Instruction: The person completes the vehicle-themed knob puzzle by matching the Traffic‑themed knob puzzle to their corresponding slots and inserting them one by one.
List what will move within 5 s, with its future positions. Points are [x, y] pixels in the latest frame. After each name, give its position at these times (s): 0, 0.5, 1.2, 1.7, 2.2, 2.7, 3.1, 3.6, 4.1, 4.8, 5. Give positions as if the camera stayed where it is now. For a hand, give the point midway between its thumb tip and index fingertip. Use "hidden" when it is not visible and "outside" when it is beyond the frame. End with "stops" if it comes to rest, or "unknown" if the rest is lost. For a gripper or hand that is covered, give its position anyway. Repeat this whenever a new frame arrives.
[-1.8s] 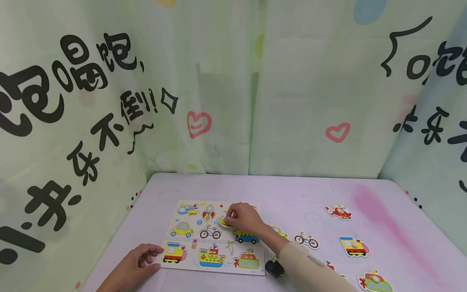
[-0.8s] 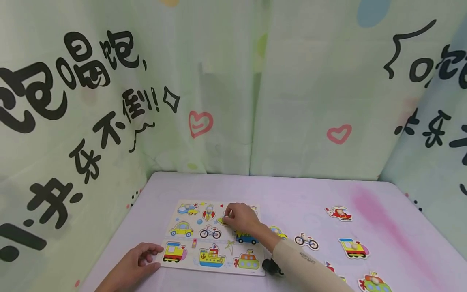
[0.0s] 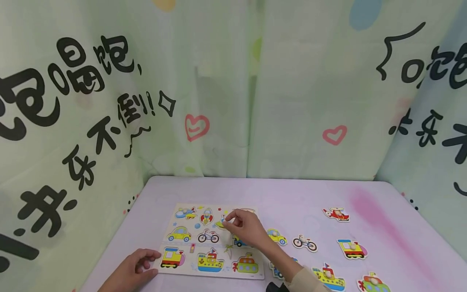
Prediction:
right hand: [231, 221] [237, 229] [248, 233] [266, 227] [279, 228] [295, 219] [305, 219] [316, 220] [328, 215] [337, 215] [338, 214]

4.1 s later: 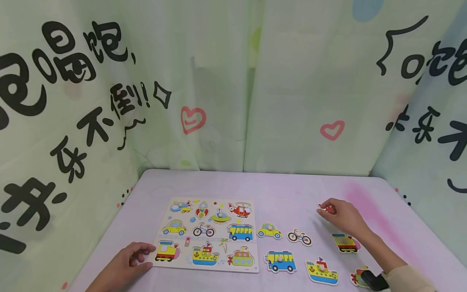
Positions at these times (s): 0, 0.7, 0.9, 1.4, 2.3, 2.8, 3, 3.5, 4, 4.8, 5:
red helicopter puzzle piece: [329, 208] [329, 209] [328, 209] [329, 208] [330, 207] [327, 206] [323, 206] [306, 206] [287, 209] [264, 213] [260, 213]
right hand: [323, 210] [332, 210] [332, 209] [334, 207] [337, 207] [333, 207] [329, 206] [313, 208] [294, 210] [272, 214] [269, 213]

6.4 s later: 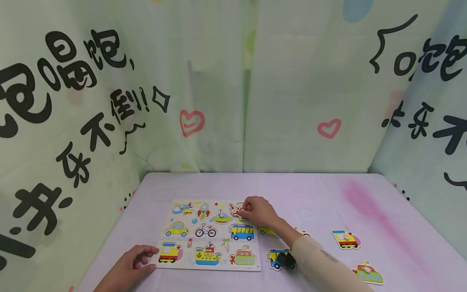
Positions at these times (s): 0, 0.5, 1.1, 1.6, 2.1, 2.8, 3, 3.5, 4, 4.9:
yellow car puzzle piece: [267, 232] [267, 232] [267, 232] [267, 232] [267, 232] [268, 231] [268, 231] [268, 229] [267, 227] [251, 229]
right hand: [248, 211] [246, 208] [246, 206] [255, 204] [268, 214] [274, 227] [275, 227] [275, 225] [274, 223] [257, 225]

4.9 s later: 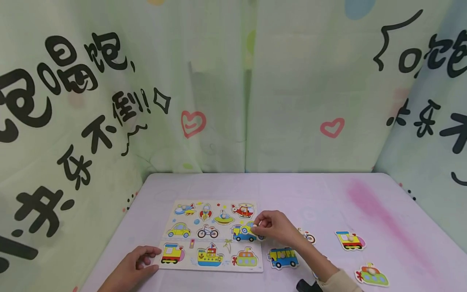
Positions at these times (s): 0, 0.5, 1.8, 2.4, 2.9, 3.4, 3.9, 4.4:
yellow car puzzle piece: [253, 230] [242, 232] [198, 237] [184, 232] [179, 231] stops
right hand: [259, 226] [249, 228] [208, 233] [196, 230] [190, 229] [189, 228] [187, 227] [183, 224]

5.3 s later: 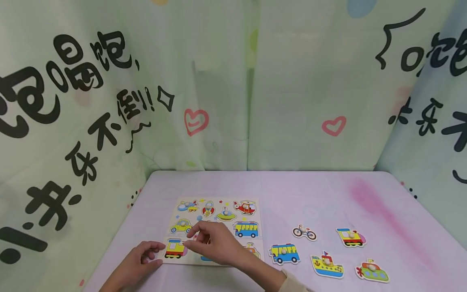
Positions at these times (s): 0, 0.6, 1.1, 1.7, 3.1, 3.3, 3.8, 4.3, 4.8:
bicycle puzzle piece: [304, 233] [304, 233] [304, 233] [304, 233] [302, 232] [302, 231] [302, 231] [304, 224] [295, 221]
right hand: [194, 240] [224, 244] [249, 240] [271, 239] [304, 229] [304, 229] [304, 228] [306, 221] [298, 219]

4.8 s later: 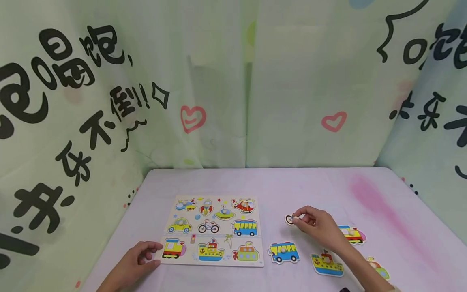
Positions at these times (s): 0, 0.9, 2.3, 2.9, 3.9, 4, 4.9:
bicycle puzzle piece: [295, 220] [266, 225] [209, 230] stops
right hand: [298, 217] [269, 222] [215, 226] [212, 226] [212, 225] [213, 225] [225, 234]

